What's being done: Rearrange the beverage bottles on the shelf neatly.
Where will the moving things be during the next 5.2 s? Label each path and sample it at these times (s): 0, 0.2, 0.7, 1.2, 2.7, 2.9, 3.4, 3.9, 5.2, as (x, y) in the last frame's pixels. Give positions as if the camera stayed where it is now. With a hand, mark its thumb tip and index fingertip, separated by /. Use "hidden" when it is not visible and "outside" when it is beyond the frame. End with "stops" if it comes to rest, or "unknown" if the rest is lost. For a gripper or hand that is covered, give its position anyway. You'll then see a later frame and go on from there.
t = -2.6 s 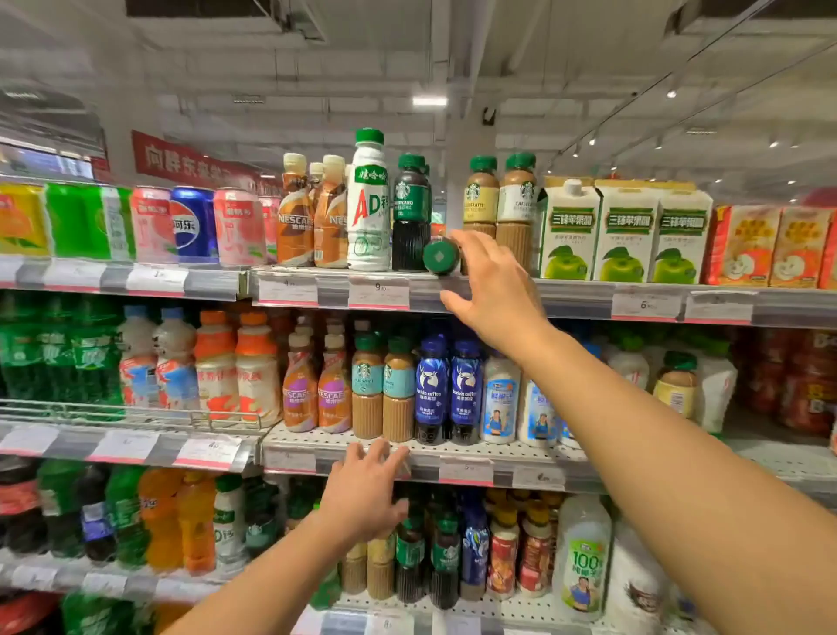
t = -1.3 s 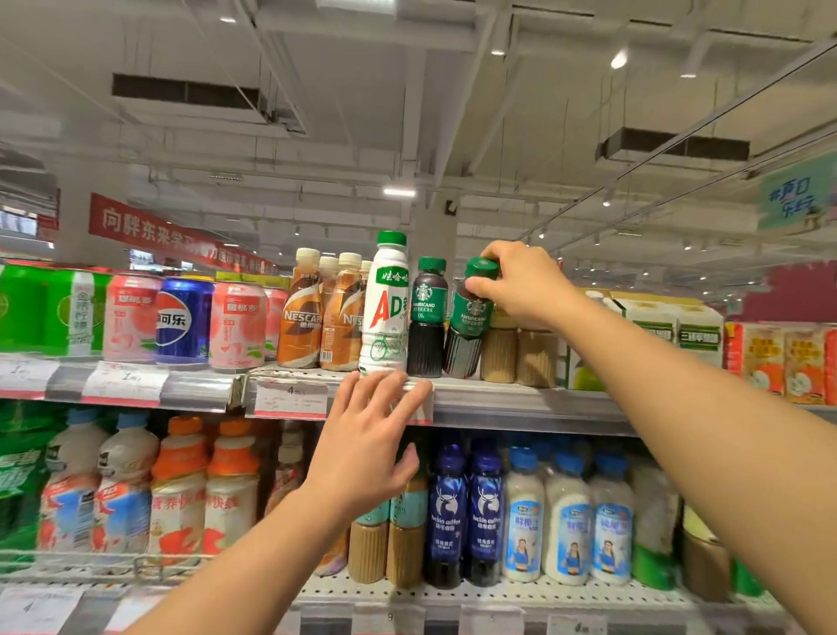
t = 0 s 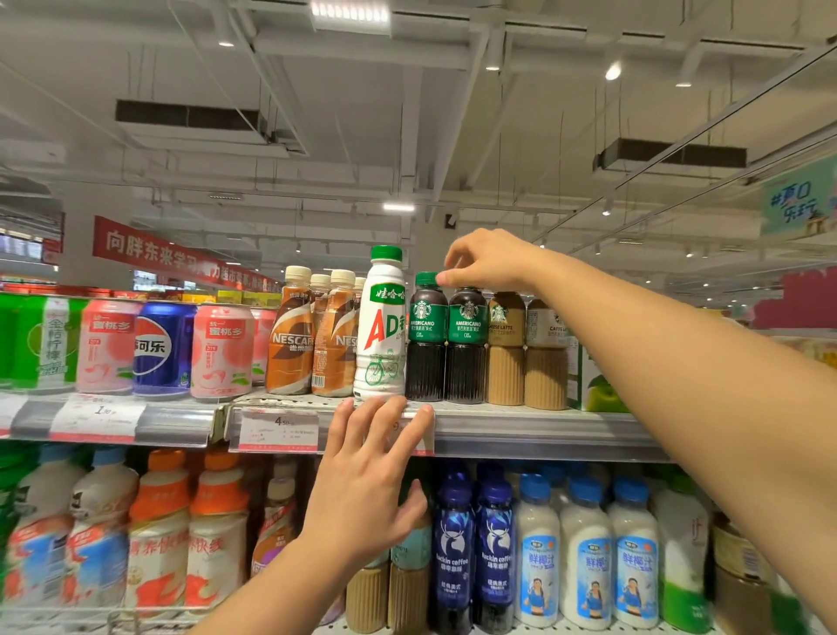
left hand: (420, 489)/(421, 415) (420, 489)/(421, 414) (421, 490)/(420, 414) (417, 492)/(420, 411) outside outside outside outside outside
right hand: (435, 279)/(448, 270) (412, 291)/(432, 285) (414, 288)/(430, 288) (428, 293)/(436, 265) outside outside outside outside outside

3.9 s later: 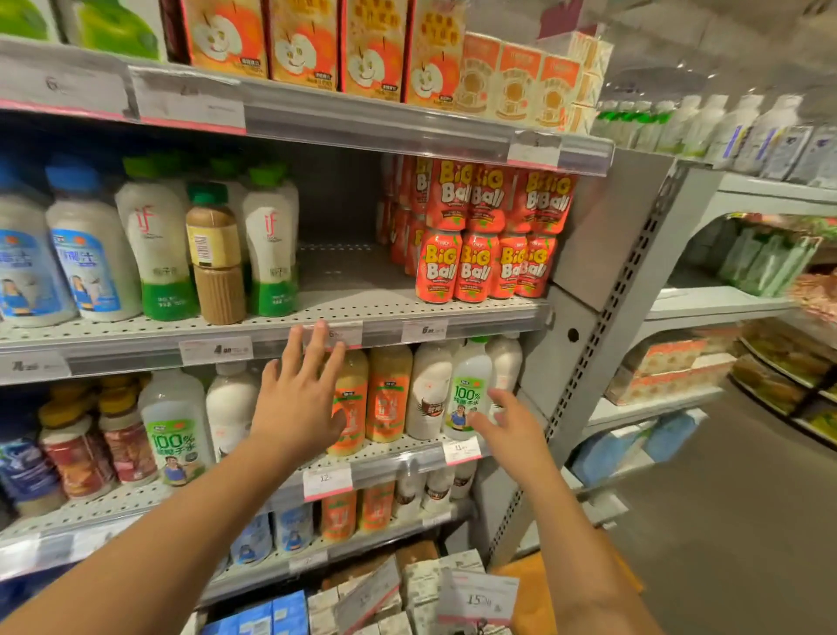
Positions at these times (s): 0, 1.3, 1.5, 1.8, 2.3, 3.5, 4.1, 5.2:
100% coconut water bottle with green cap: (467, 388) (477, 413) (477, 446) (455, 469) (407, 462) (256, 437) (234, 430) (235, 415)
white coconut milk bottle with white cap: (233, 412) (233, 412) (233, 412) (233, 412) (240, 429) (121, 509) (93, 547) (85, 550)
left hand: (349, 406)/(338, 337) (349, 408)/(338, 349) (346, 408)/(341, 369) (282, 408)/(290, 395) (244, 391)/(217, 380) (134, 493)/(93, 476) (99, 522)/(58, 504) (96, 517)/(54, 497)
right hand: (470, 414)/(485, 391) (480, 384)/(493, 385) (479, 413)/(490, 409) (458, 429)/(468, 418) (412, 428)/(418, 415) (251, 401)/(259, 387) (214, 385)/(242, 388) (229, 443)/(251, 452)

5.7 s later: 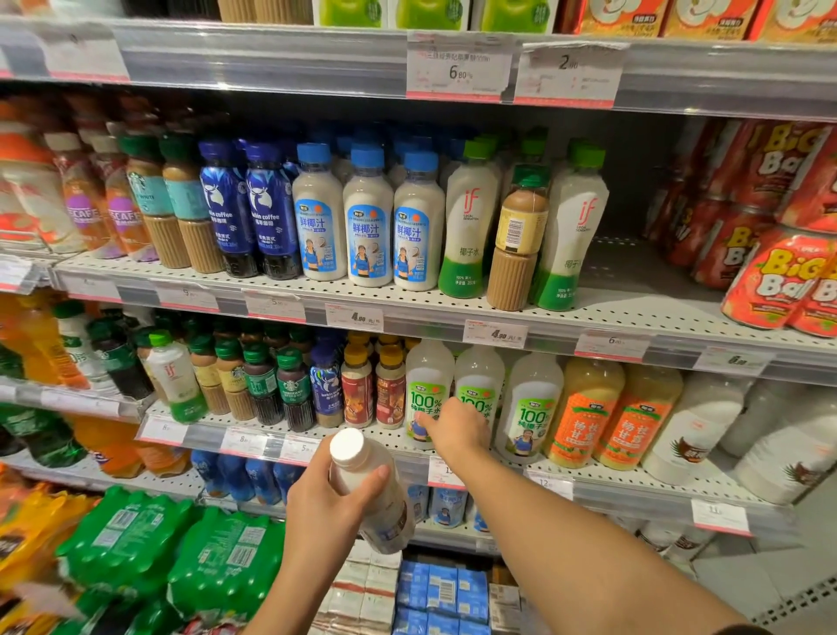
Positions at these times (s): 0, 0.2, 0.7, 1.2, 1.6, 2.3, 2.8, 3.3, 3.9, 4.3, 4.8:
white coconut milk bottle with white cap: (374, 491) (368, 498) (393, 497) (467, 487) (628, 463) (811, 477) (769, 450) (760, 440) (740, 453) stops
left hand: (384, 471)/(363, 443) (381, 476)/(359, 447) (405, 477)/(385, 448) (482, 460)/(461, 430) (667, 438)/(621, 422) (697, 410)/(697, 361) (660, 412)/(667, 357) (654, 433)/(657, 396) (458, 462)/(452, 422) (291, 417)/(287, 363) (245, 353)/(227, 288)
right hand: (420, 411)/(444, 428) (424, 408)/(443, 428) (471, 422)/(491, 449) (499, 500)/(500, 468) (592, 502)/(639, 451) (780, 486)/(828, 470) (743, 447)/(803, 436) (735, 450)/(802, 444) (630, 461)/(636, 451) (447, 455)/(447, 437) (356, 422)/(361, 396)

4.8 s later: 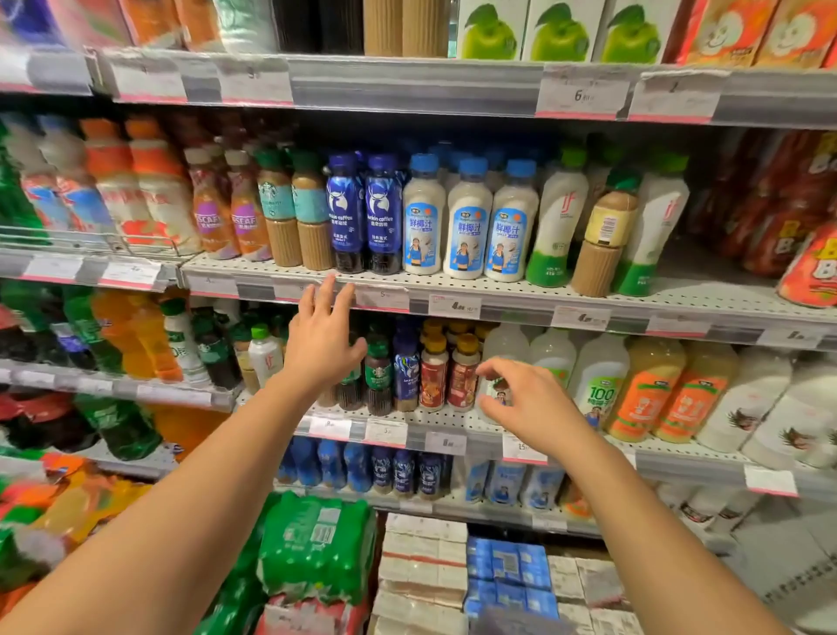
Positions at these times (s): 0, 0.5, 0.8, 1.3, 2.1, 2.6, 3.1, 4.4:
Starbucks Americano bottle with green label: (378, 376) (378, 376) (377, 379) (376, 380) (375, 148) (405, 69) (445, 32) outside
Starbucks latte bottle with white label: (425, 26) (425, 26) (425, 26) (425, 26) (425, 26) (425, 26) outside outside
left hand: (363, 339)/(346, 283) (346, 339)/(351, 284) (343, 329)/(350, 280) (325, 297)/(329, 285) outside outside outside outside
right hand: (479, 394)/(476, 373) (394, 381)/(397, 348) (375, 363)/(384, 331) (362, 371)/(381, 344) (365, 59)/(382, 40) outside outside outside

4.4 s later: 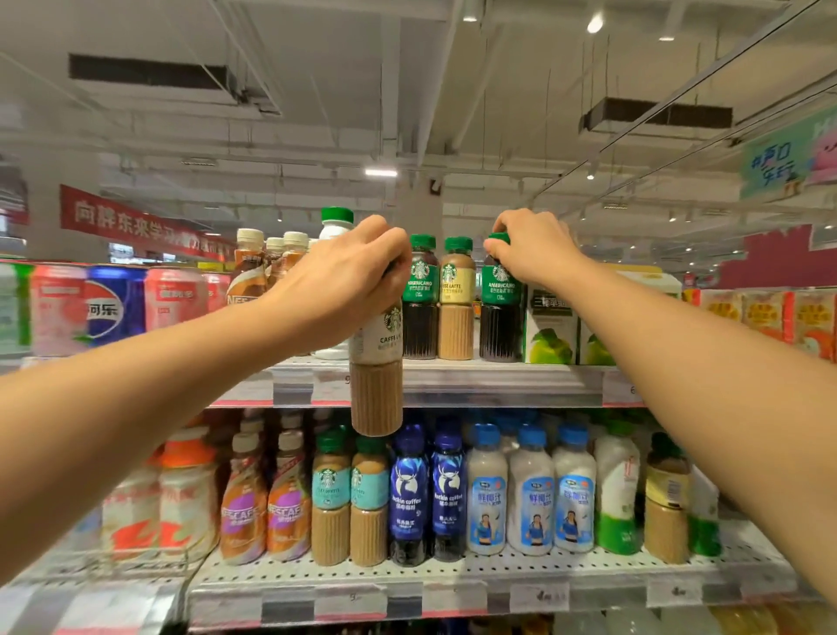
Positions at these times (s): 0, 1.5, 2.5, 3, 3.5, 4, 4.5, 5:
Starbucks latte bottle with white label: (377, 354) outside outside outside stops
Starbucks Americano bottle with green label: outside outside outside outside (441, 565) (409, 450) (408, 440) (433, 337)
Starbucks latte bottle with yellow label: (456, 299) (456, 299) (456, 299) (456, 299) (456, 299) (456, 299) (455, 299) (501, 271)
left hand: (411, 264)/(403, 265) outside outside outside (452, 521)/(429, 479) (431, 386)/(404, 376) (424, 374)/(403, 369) (459, 264)/(430, 273)
right hand: (483, 239)/(498, 234) outside outside outside (474, 424)/(474, 428) (451, 260)/(459, 226) (440, 263)/(464, 233) (489, 225)/(515, 202)

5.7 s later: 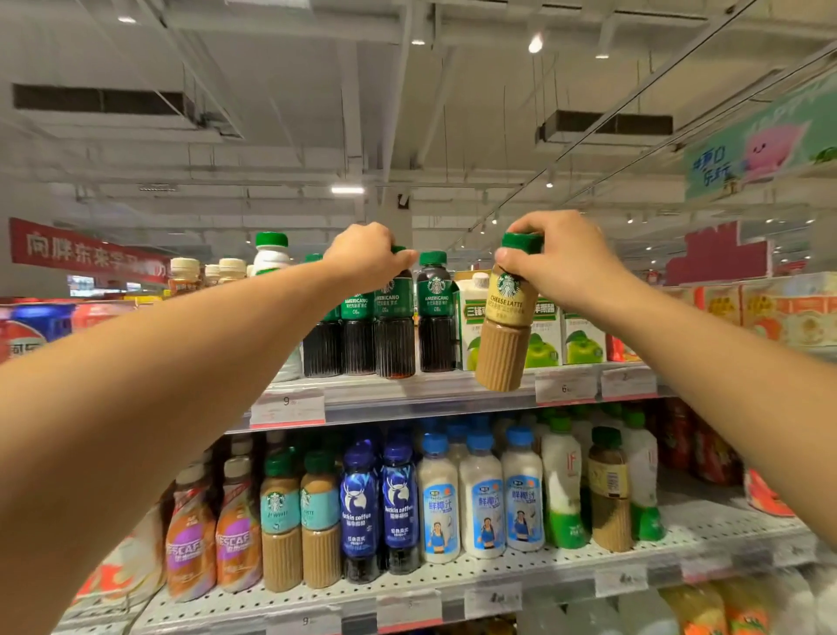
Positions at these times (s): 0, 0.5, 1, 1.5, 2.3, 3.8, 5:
Starbucks latte bottle with yellow label: (509, 313) (473, 381) (419, 491) (375, 618) outside hidden outside
white and green if coconut water bottle: outside outside outside outside outside outside (286, 619)
left hand: (415, 252)/(389, 265) (409, 252)/(390, 251) (349, 382)/(350, 351) (300, 609)/(306, 573) outside/(230, 629) outside (212, 523)/(234, 485)
right hand: (495, 251)/(503, 238) (456, 315)/(460, 298) (406, 429)/(410, 405) (366, 559)/(377, 522) outside outside (267, 601)/(292, 536)

